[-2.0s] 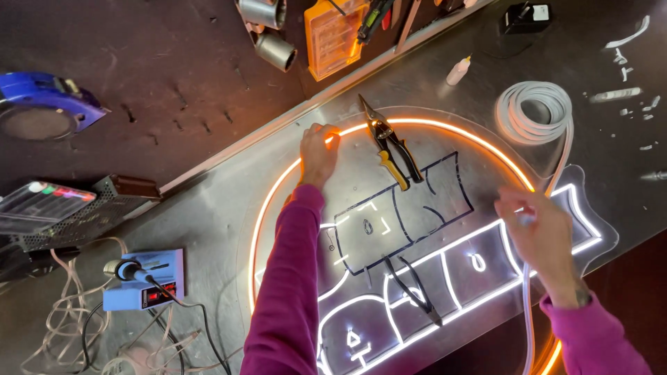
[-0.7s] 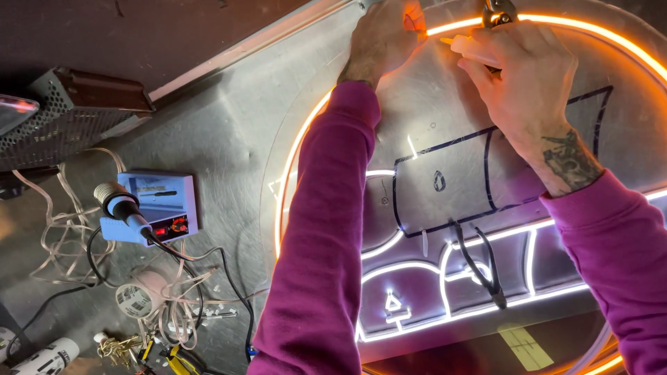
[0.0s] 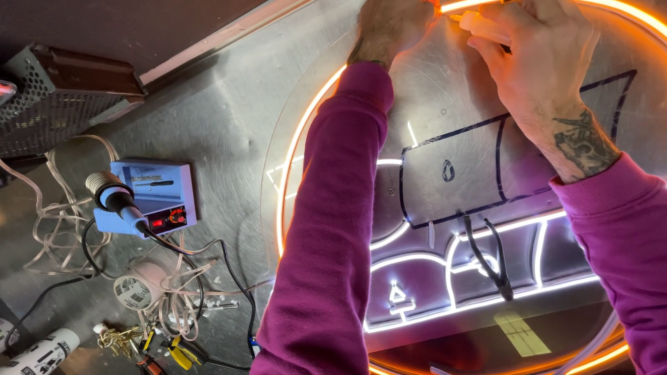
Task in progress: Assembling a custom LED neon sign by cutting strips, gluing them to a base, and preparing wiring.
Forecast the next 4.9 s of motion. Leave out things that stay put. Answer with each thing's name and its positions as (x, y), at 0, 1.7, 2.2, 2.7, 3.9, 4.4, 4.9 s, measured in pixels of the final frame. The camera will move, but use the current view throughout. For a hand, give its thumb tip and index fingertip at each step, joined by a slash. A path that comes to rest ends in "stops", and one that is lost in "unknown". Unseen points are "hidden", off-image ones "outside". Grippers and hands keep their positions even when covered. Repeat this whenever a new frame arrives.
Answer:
small glue bottle: (483, 27) hidden hidden hidden hidden hidden outside
yellow and black tin snips: (534, 23) (534, 23) (534, 23) (534, 23) (504, 35) (500, 34) (524, 24)
left hand: (425, 6)/(418, 4) (435, 11)/(433, 10) (431, 7)/(435, 5) (437, 2)/(429, 1) (431, 6)/(421, 6) outside/(425, 1) outside
right hand: (476, 33)/(476, 10) outside unknown

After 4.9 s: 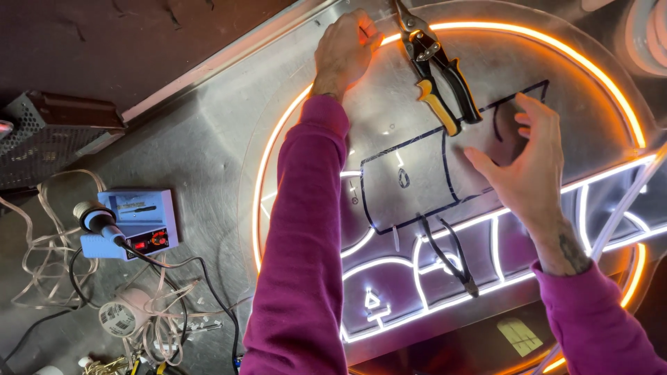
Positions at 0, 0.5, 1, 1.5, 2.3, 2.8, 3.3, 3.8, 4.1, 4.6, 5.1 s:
left hand: (375, 42)/(369, 41) (335, 87)/(359, 56) outside outside outside (279, 322)/(273, 304) (261, 278)/(262, 256) (254, 227)/(260, 204) (249, 206)/(257, 188) (248, 223)/(249, 205) outside
right hand: (470, 156)/(519, 100) (542, 292)/(590, 256) outside outside outside (617, 351)/(606, 358) (567, 371)/outside outside outside outside outside

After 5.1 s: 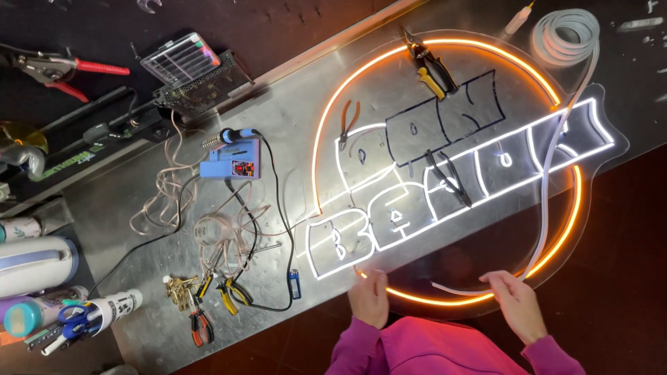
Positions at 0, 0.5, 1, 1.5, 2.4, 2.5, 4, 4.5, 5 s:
short white LED strip piece: hidden hidden hidden hidden hidden hidden (417, 166) (420, 166) (398, 165)
left hand: (382, 278)/(385, 275) (490, 319)/(489, 313) (531, 308)/(551, 307) (437, 283)/(457, 281) (399, 296)/(408, 312) (398, 295)/(407, 311) (393, 258)/(393, 255) (373, 235)/(374, 233) (357, 220)/(362, 224)
right hand: (492, 283)/(482, 281) (451, 293)/(443, 282) (459, 303)/(450, 288) (451, 286)/(442, 278) (408, 291)/(395, 290) (406, 292)/(394, 289) (439, 206)/(437, 198) (422, 172)/(428, 165) (399, 173)/(401, 164)

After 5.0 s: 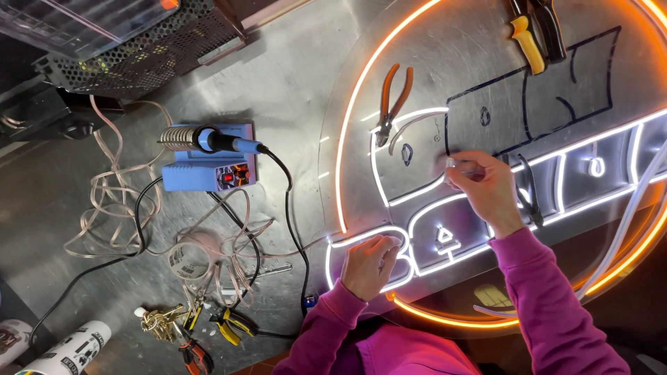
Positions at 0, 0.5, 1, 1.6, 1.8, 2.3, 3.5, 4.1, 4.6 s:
short white LED strip piece: (450, 164) (437, 153) (435, 155) (436, 155) (434, 156) (434, 157) (434, 158) (414, 147) (395, 150)
left hand: (394, 246)/(398, 248) (377, 172)/(381, 170) (382, 142)/(384, 151) (398, 141)/(383, 147) (399, 140)/(383, 146) (399, 141)/(387, 147) (398, 141)/(388, 148) (395, 144)/(382, 151) (389, 141)/(377, 148)
right hand: (450, 174)/(453, 160) (432, 165)/(439, 154) (431, 166)/(437, 156) (432, 166)/(439, 157) (431, 166)/(438, 157) (429, 167)/(437, 157) (430, 168)/(439, 160) (418, 148)/(416, 146) (400, 145)/(400, 148)

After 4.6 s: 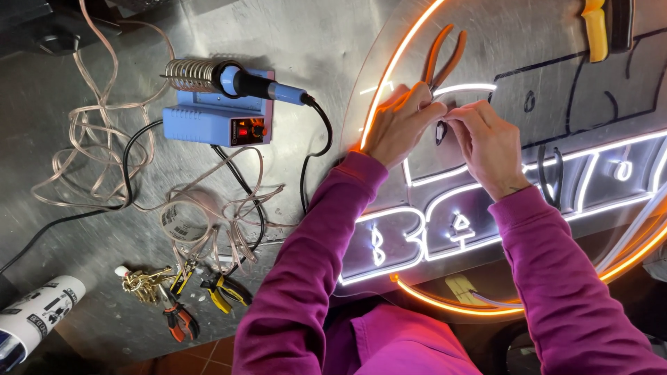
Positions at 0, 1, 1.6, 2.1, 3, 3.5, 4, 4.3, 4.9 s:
short white LED strip piece: (443, 120) (447, 116) (445, 120) (444, 126) (445, 131) (444, 129) (441, 130) (440, 130) (442, 137)
left hand: (443, 108)/(428, 115) (448, 103)/(426, 111) (448, 103)/(428, 110) (445, 112)/(428, 120) (442, 110)/(423, 119) (438, 108)/(425, 122) (437, 110)/(426, 124) (432, 112)/(427, 124) (427, 112)/(428, 128)
right hand: (448, 114)/(448, 118) (454, 112)/(449, 115) (446, 119)/(452, 120) (447, 126)/(451, 129) (445, 139)/(456, 126) (444, 138)/(455, 132) (439, 140)/(448, 131) (437, 138)/(447, 130) (435, 137)/(445, 130)

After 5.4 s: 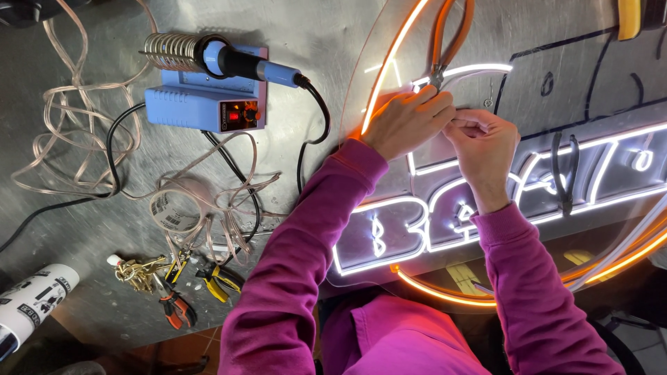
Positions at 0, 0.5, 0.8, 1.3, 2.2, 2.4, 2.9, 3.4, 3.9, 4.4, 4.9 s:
left hand: (437, 100)/(435, 115) (429, 96)/(432, 115) (423, 94)/(429, 112) (435, 101)/(432, 116) (437, 101)/(434, 111) (436, 103)/(437, 109) (437, 106)/(439, 109) (439, 106)/(441, 110) (437, 99)/(438, 110) stops

